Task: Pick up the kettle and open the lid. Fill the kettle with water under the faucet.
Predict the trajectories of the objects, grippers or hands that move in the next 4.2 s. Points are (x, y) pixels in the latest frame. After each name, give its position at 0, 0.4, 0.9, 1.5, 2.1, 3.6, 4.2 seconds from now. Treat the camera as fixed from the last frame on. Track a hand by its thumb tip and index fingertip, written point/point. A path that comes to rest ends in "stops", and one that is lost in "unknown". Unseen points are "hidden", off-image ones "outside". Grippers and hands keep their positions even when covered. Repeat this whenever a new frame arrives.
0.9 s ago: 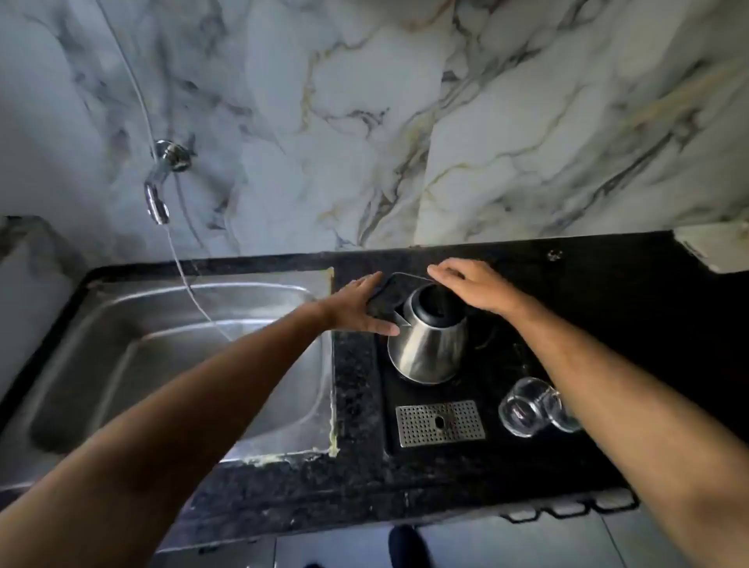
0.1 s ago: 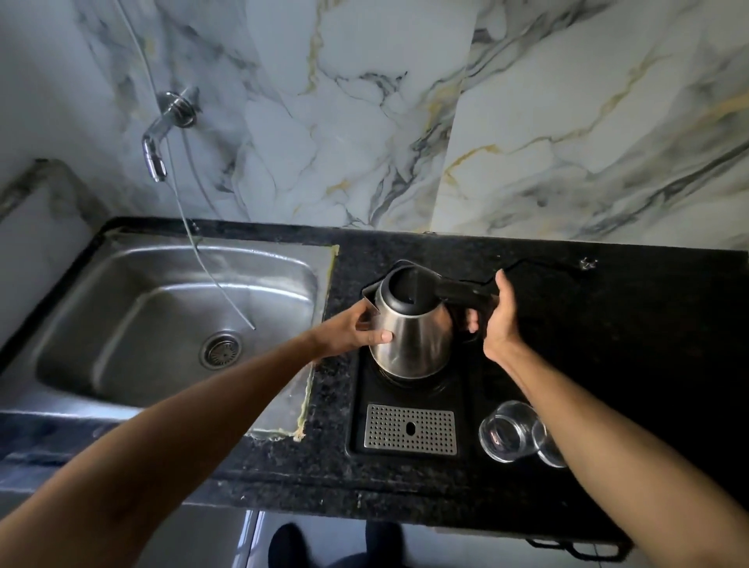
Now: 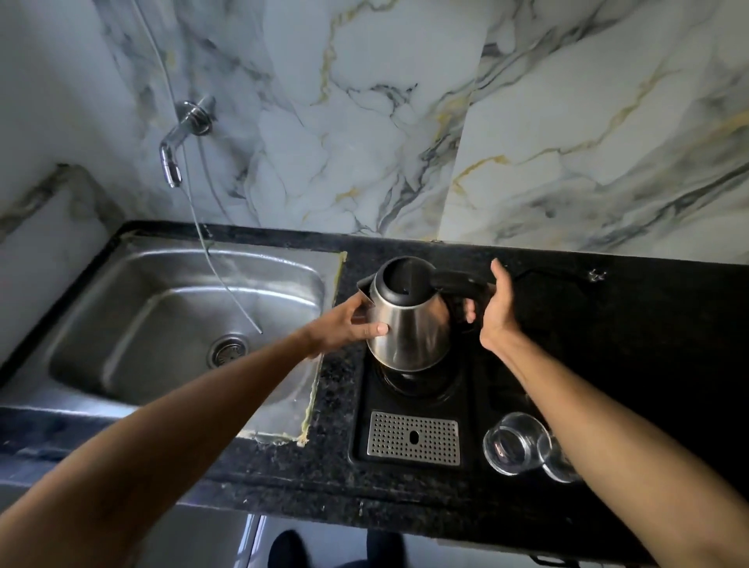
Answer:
stainless steel electric kettle: (408, 320) (296, 263) (217, 261) (192, 239) (185, 237) stops
left hand: (387, 333)/(384, 306) (284, 246)/(263, 214) (220, 227)/(212, 196) (184, 165)/(163, 159) (180, 166)/(170, 171) (156, 150)/(167, 172) (171, 169)/(174, 171)
right hand: (492, 262)/(468, 295) (362, 200)/(353, 233) (283, 218)/(274, 231) (253, 205)/(236, 222) (248, 201)/(236, 218) stops

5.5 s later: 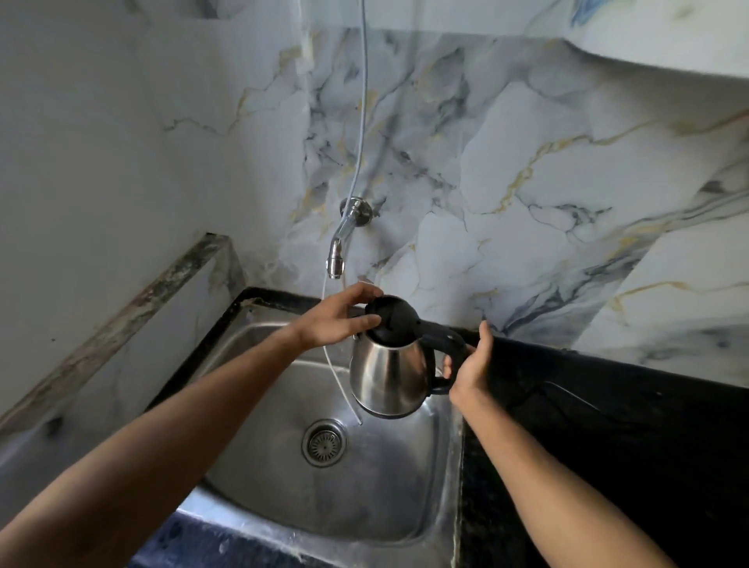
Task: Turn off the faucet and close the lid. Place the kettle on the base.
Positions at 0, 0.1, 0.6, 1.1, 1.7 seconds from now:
stainless steel electric kettle: (390, 361) (405, 368) (501, 424) (582, 457) (635, 515)
left hand: (377, 318)/(380, 297) (392, 328)/(394, 306) (479, 385)/(498, 369) (538, 385)/(544, 402) (600, 426)/(619, 470)
right hand: (478, 322)/(451, 346) (500, 326)/(471, 350) (619, 362)/(577, 394) (747, 416)/(674, 435) outside/(746, 515)

